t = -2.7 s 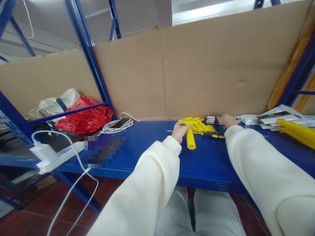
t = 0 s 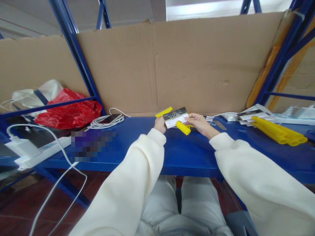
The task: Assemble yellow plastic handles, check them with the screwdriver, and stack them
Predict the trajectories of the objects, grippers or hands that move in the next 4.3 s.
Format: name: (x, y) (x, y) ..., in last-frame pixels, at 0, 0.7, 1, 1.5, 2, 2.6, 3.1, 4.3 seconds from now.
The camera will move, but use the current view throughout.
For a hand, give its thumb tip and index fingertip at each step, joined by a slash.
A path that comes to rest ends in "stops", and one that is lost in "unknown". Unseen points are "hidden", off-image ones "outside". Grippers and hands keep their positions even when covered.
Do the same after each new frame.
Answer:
yellow plastic scraper: hidden (194, 130) (192, 131) (192, 130) (192, 130) (193, 129) (218, 124) hidden
black and white packaging card: (176, 117) (183, 113) (178, 115) (174, 116) (174, 118) (180, 113) (203, 110) hidden
right hand: (180, 118)/(185, 118) (186, 113)/(191, 114) (184, 118)/(191, 115) (181, 127)/(181, 119) (184, 127)/(178, 120) (187, 125)/(178, 120) (208, 120)/(201, 116) unknown

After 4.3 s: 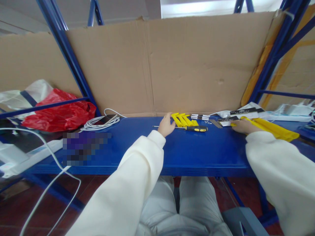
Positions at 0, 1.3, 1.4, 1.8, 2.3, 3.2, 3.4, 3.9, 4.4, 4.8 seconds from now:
left hand: (174, 122)/(175, 114) (173, 122)/(174, 114) (173, 122)/(174, 114) (173, 122)/(174, 114) (173, 122)/(174, 114) (173, 122)/(175, 114) (173, 122)/(175, 115) (173, 124)/(177, 121) (171, 124)/(174, 123) (169, 124)/(171, 123)

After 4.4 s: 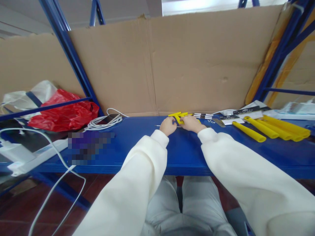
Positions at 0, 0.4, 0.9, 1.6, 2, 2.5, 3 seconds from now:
yellow plastic scraper handle: (178, 119) (178, 119) (177, 119) (178, 115) (185, 118) (181, 118) (178, 118)
left hand: (173, 123)/(177, 122) (172, 124)/(174, 122) (173, 122)/(176, 119) (175, 118)/(178, 117) (184, 118)/(184, 120) (178, 125)/(179, 121) (176, 122)/(176, 121)
right hand: (180, 124)/(180, 122) (179, 123)/(179, 121) (177, 120)/(178, 118) (181, 116)/(180, 115) (192, 109)/(193, 107) (184, 115)/(187, 112) (180, 119)/(179, 117)

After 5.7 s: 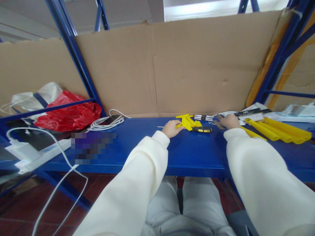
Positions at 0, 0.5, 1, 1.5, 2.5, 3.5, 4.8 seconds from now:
yellow plastic scraper handle: (179, 126) (179, 124) (177, 123) (178, 124) (170, 127) (171, 127) (173, 128)
metal scraper blade: hidden (190, 116) (184, 121) (186, 121) (185, 122) (186, 123) (186, 124)

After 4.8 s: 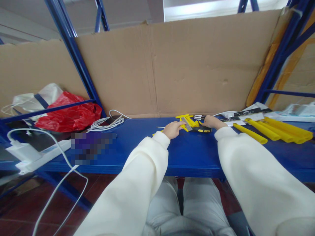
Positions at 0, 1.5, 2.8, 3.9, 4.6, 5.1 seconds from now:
yellow plastic clamp plate: (200, 123) (194, 120) (187, 124) (186, 123) stops
right hand: (202, 125)/(203, 125) (188, 119)/(194, 119) (181, 123)/(191, 121) unknown

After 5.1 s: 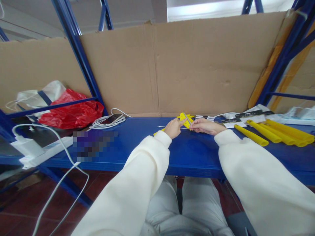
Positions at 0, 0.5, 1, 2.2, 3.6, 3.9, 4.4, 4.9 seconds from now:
yellow plastic scraper handle: (174, 125) (174, 125) (174, 125) (174, 126) (175, 132) stops
metal scraper blade: (188, 121) (189, 121) (189, 121) (189, 121) (194, 129) stops
yellow plastic clamp plate: (186, 121) (186, 121) (186, 122) (187, 122) (191, 130) stops
left hand: (180, 125)/(186, 120) (180, 125)/(186, 120) (180, 124)/(186, 120) (181, 125)/(186, 122) (186, 131)/(192, 128) stops
right hand: (187, 129)/(191, 128) (187, 129)/(191, 128) (189, 127)/(192, 127) (189, 129)/(192, 129) (213, 124)/(211, 125) (213, 123)/(210, 123) (213, 124)/(211, 124) (200, 117)/(200, 119)

